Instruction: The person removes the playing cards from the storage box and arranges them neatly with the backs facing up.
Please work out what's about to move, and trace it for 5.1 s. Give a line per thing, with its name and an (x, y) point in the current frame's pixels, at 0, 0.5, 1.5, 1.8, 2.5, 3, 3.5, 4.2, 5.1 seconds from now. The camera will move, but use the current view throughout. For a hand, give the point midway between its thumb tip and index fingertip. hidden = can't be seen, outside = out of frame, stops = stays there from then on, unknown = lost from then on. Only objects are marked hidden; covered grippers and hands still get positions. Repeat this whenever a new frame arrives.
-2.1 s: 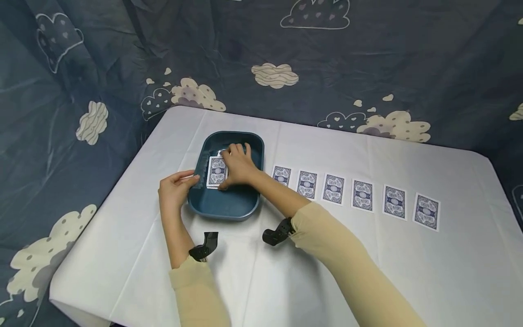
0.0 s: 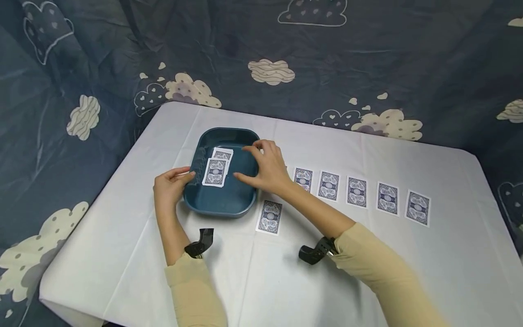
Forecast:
blue-backed playing card: (215, 173) (214, 172) (243, 152) (287, 194) (299, 219) stops
blue-backed playing card: hidden hidden (217, 177) (217, 177) (217, 177) (217, 177) (214, 178) (211, 192) (214, 198)
right hand: (247, 164) (224, 176) (255, 157) (295, 194) (303, 213) (244, 181) (223, 177) (220, 188) (219, 197)

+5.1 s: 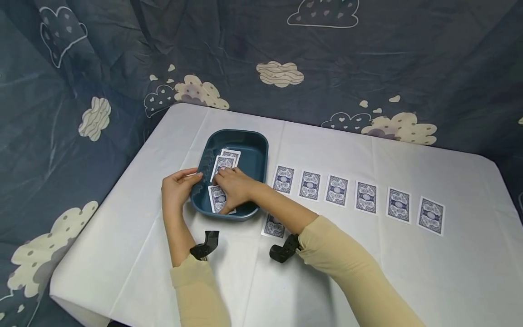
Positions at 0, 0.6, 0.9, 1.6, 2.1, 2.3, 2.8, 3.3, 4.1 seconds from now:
blue-backed playing card: (221, 200) (247, 162) (315, 195) (337, 232) stops
blue-backed playing card: (222, 168) (222, 168) (222, 168) (222, 168) (222, 168) (222, 168) (222, 170) (222, 176) (298, 182)
right hand: (225, 199) (248, 164) (314, 193) (331, 221) (257, 173) (237, 168) (231, 171) (232, 175) (306, 184)

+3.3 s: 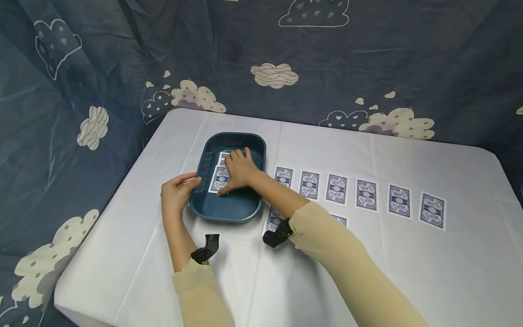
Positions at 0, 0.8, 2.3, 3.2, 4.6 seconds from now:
blue-backed playing card: (221, 179) (296, 182) hidden (368, 237) (368, 237)
blue-backed playing card: hidden (224, 173) (224, 173) (224, 173) (397, 235)
right hand: (231, 178) (304, 184) (273, 175) (234, 172) (400, 235)

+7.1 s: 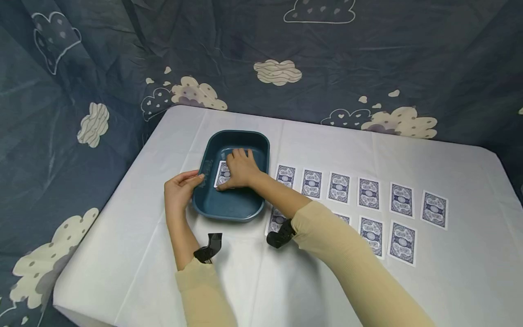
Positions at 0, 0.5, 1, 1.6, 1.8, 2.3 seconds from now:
blue-backed playing card: (225, 174) (226, 178) (225, 178) (259, 146) (312, 146) (446, 209)
right hand: (231, 175) (232, 177) (230, 177) (263, 146) (315, 147) (438, 205)

